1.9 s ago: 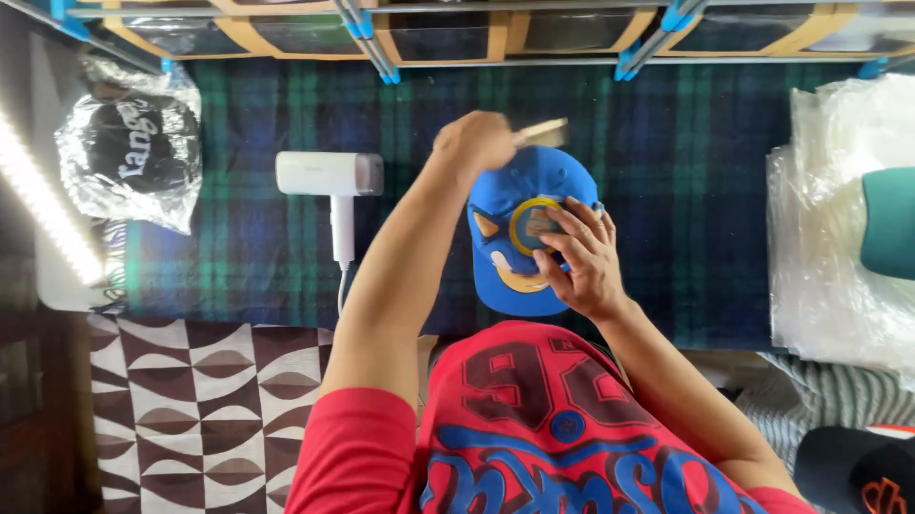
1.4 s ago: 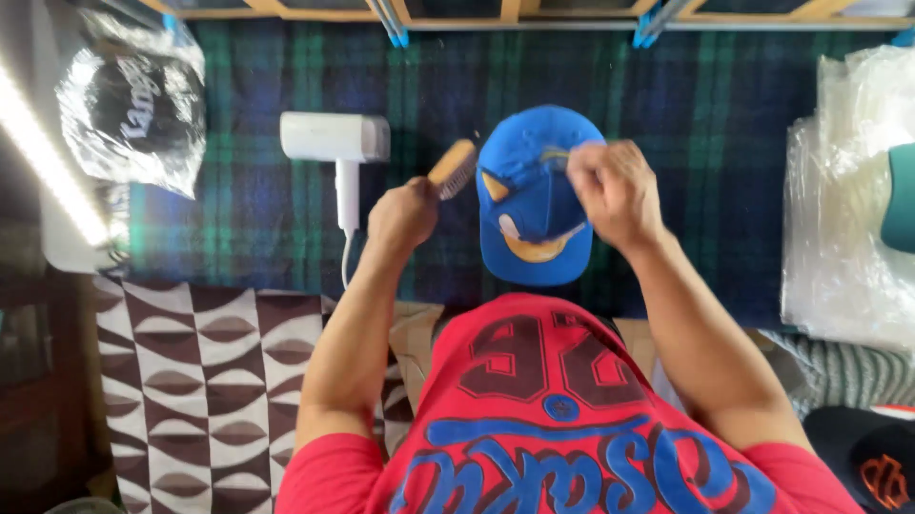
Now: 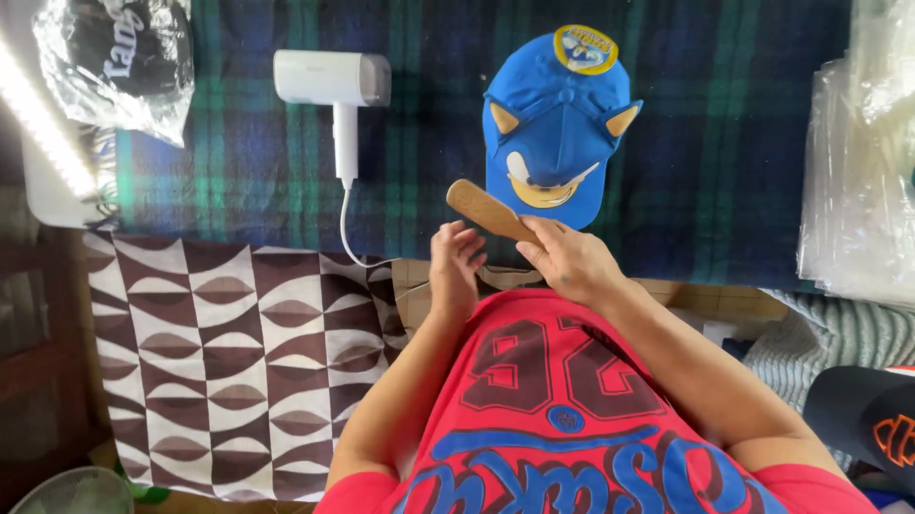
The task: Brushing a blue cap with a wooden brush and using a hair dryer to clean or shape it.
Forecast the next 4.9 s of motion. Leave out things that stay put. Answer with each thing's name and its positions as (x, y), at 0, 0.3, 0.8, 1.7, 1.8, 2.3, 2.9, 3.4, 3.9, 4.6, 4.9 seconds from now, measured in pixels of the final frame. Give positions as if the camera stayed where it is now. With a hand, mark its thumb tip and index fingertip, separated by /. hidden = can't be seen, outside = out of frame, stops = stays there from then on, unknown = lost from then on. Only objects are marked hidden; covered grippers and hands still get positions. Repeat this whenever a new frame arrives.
wooden brush: (496, 217) (509, 209) (538, 231) (587, 194) (653, 180) (648, 156) (635, 141) (606, 160) (693, 148) (682, 125) (682, 125)
round yellow-rimmed cap tag: (585, 49) (585, 49) (585, 49) (585, 49) (585, 49) (585, 49) (585, 49) (585, 49) (585, 49) (585, 49) (568, 58)
left hand: (443, 228)/(460, 223) (439, 198)/(471, 196) (486, 188)/(494, 193) (488, 197)/(497, 200) (492, 196)/(502, 200) (488, 194)/(500, 202) (491, 193)/(502, 200) (492, 194)/(503, 205) (488, 192)/(499, 202) (477, 102)/(482, 78) (480, 99)/(485, 84)
right hand: (520, 244)/(521, 220) (529, 236)/(552, 234) (563, 246)/(573, 246) (622, 201)/(634, 193) (671, 205)/(684, 194) (648, 200)/(650, 201) (639, 161)/(621, 187) (616, 203)/(621, 208) (680, 188)/(697, 184) (638, 56)/(605, 54) (573, 50)/(577, 32)

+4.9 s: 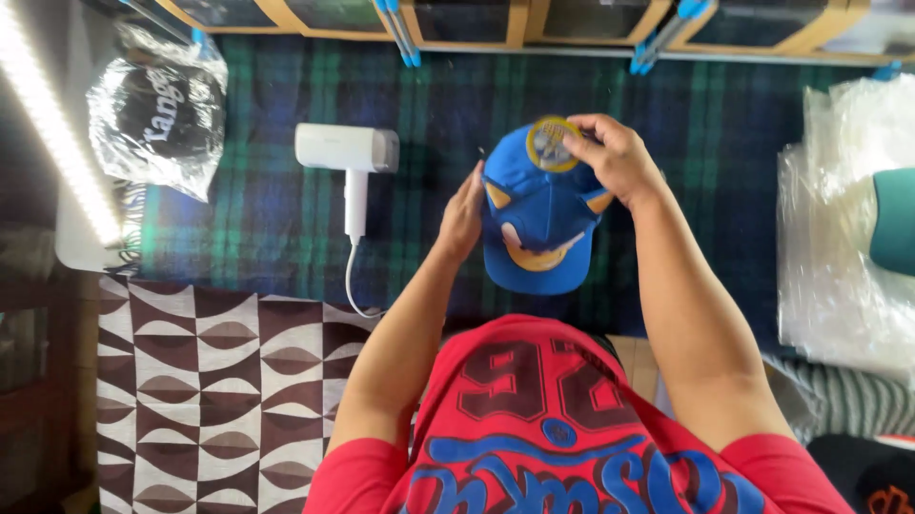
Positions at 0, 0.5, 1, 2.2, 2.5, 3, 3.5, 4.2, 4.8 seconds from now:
white hair dryer: (349, 154) (349, 154) (347, 142) (612, 90) (559, 88) (543, 91) (601, 96) (640, 90) (542, 47)
round yellow-rimmed cap tag: (553, 144) (533, 198) (533, 202) (520, 199) (520, 199) (521, 199) (522, 197) (522, 199) (533, 213)
left hand: (477, 174)/(482, 160) (469, 183)/(460, 166) (368, 185)/(350, 180) (552, 133)/(559, 99) (504, 114)/(510, 100) (487, 123)/(489, 104) (542, 128)/(536, 106) (584, 106)/(567, 114) (516, 87)/(507, 69)
right hand: (557, 139)/(560, 124) (532, 224)/(534, 218) (546, 205)/(539, 194) (521, 228)/(521, 205) (523, 228)/(522, 205) (523, 230)/(520, 206) (521, 230)/(521, 206) (525, 227)/(524, 204) (546, 216)/(543, 185)

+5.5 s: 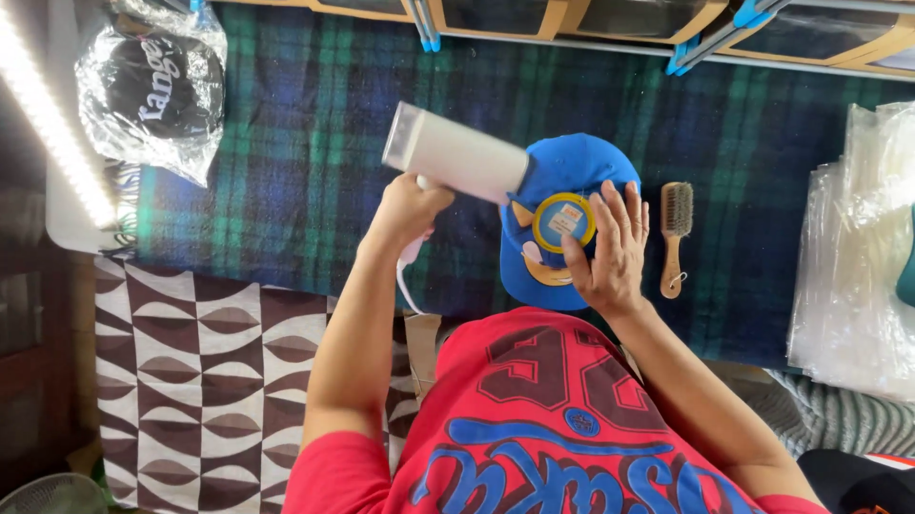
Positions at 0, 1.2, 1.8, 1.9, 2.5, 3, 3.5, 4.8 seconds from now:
white hair dryer: (453, 156) (560, 130) (558, 133) (575, 125) (579, 121) (633, 103) (474, 154) (499, 93)
round yellow-rimmed cap tag: (565, 223) (602, 235) (622, 244) (615, 246) (615, 241) (604, 239) (574, 216) (630, 201)
left hand: (450, 195)/(440, 198) (509, 160)/(495, 155) (520, 191)/(494, 169) (542, 178)/(515, 154) (533, 179)/(517, 156) (570, 141)/(557, 130) (467, 206)/(441, 199) (473, 136)/(459, 129)
right hand: (562, 238)/(591, 198) (595, 240)/(594, 201) (587, 239)/(593, 200) (586, 239)/(592, 200) (586, 239)/(592, 201) (589, 243)/(592, 203) (588, 240)/(593, 203) (670, 235)/(686, 218)

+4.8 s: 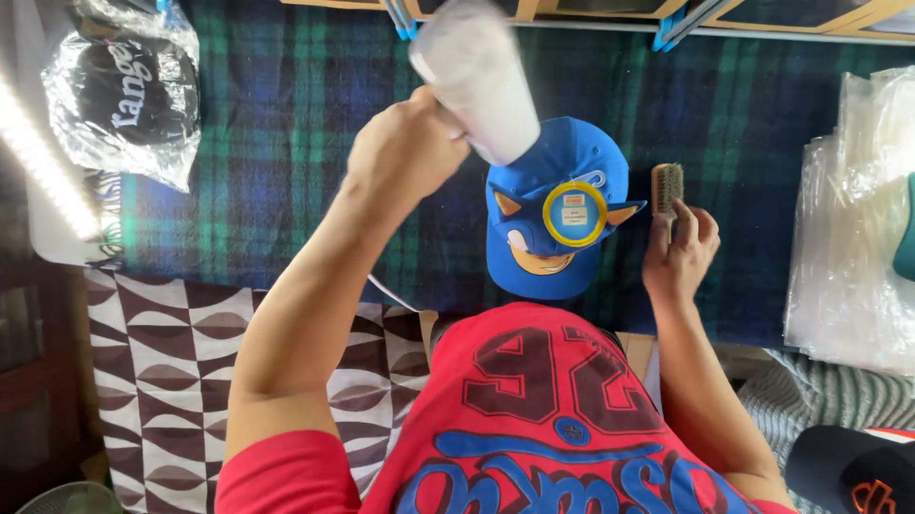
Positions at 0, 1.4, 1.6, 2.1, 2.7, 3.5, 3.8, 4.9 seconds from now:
wooden brush: (666, 200) (652, 105) (636, 121) (665, 161) (640, 141) (655, 192) (642, 211) (681, 217)
white hair dryer: (476, 83) (444, 146) (468, 132) (526, 53) (415, 129) (434, 134) (436, 150) (489, 69)
round yellow-rimmed cap tag: (575, 214) (575, 214) (575, 214) (575, 214) (575, 214) (575, 214) (575, 214) (640, 155)
left hand: (452, 129)/(437, 122) (442, 198)/(424, 187) (454, 193)/(431, 171) (493, 88)/(496, 87) (410, 182)/(404, 174) (426, 177)/(414, 179) (435, 186)/(427, 190) (463, 109)/(439, 111)
right hand: (663, 219)/(679, 201) (678, 134)/(683, 110) (664, 144)/(666, 127) (683, 184)/(674, 178) (653, 141)/(655, 138) (666, 213)/(655, 221) (646, 204)/(641, 207) (576, 195)/(581, 176)

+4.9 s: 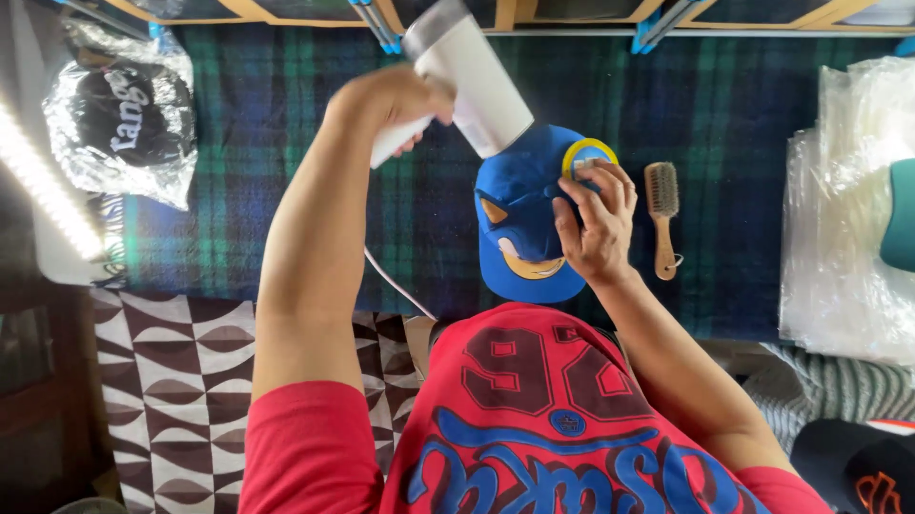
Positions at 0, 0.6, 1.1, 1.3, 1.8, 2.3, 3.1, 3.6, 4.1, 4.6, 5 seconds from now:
white hair dryer: (467, 80) (418, 186) (412, 242) (460, 276) (496, 268) (475, 300) (491, 243) (421, 195) (470, 283) (503, 285) (624, 308)
round yellow-rimmed cap tag: (589, 164) (579, 179) (588, 174) (562, 150) (556, 147) (552, 147) (549, 138) (559, 139) (546, 135) (562, 141) (562, 141)
left hand: (443, 120)/(422, 123) (427, 223)/(422, 229) (426, 277)/(417, 252) (464, 302)/(438, 270) (505, 307)/(487, 274) (526, 296)/(489, 240) (494, 286)/(464, 234) (429, 233)/(421, 229) (457, 308)/(451, 264) (523, 374)/(523, 349) (475, 265)/(464, 250)
right hand: (558, 199)/(561, 180) (560, 196)/(562, 180) (564, 183)/(565, 179) (545, 157)/(554, 129) (549, 152)/(551, 116) (550, 155)/(550, 117) (554, 150)/(549, 118) (555, 154)/(561, 119) (550, 150)/(552, 114) (498, 372)/(524, 310) (651, 348)/(660, 326)

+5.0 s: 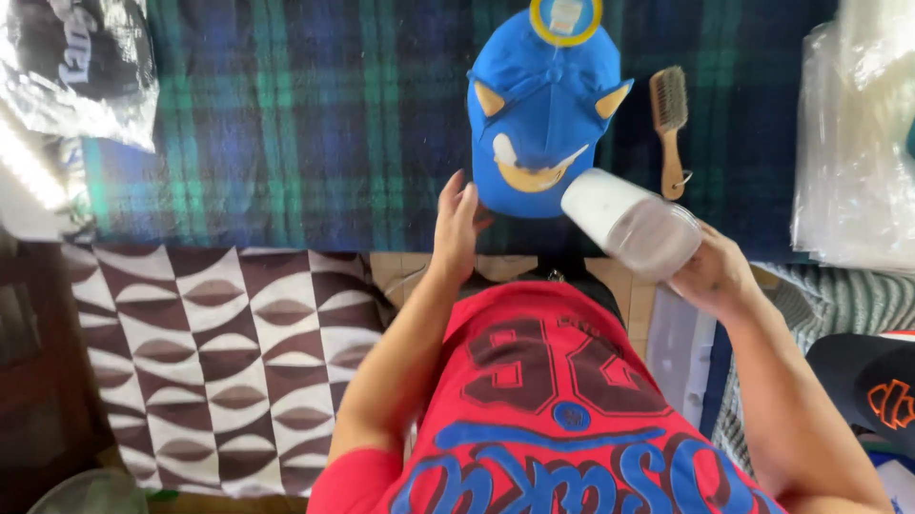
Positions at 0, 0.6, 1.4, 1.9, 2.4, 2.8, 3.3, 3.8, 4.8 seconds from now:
white hair dryer: (631, 223) (596, 229) (649, 207) (629, 103) (627, 206) (629, 120) (584, 177) (615, 206) outside
left hand: (469, 185)/(456, 175) (486, 186)/(495, 184) (489, 187)/(493, 190) (486, 188)/(492, 187) (487, 189)/(493, 189) (488, 186)/(495, 186) (489, 189)/(496, 190) (484, 185)/(484, 189) (536, 26)/(532, 6)
right hand: (659, 262)/(669, 239) (621, 261)/(634, 241) (654, 256)/(675, 275) (618, 162)/(635, 174) (599, 224)/(642, 205) (581, 168)/(622, 179) (605, 226)/(603, 237) (634, 256)/(613, 246) (708, 37)/(714, 47)

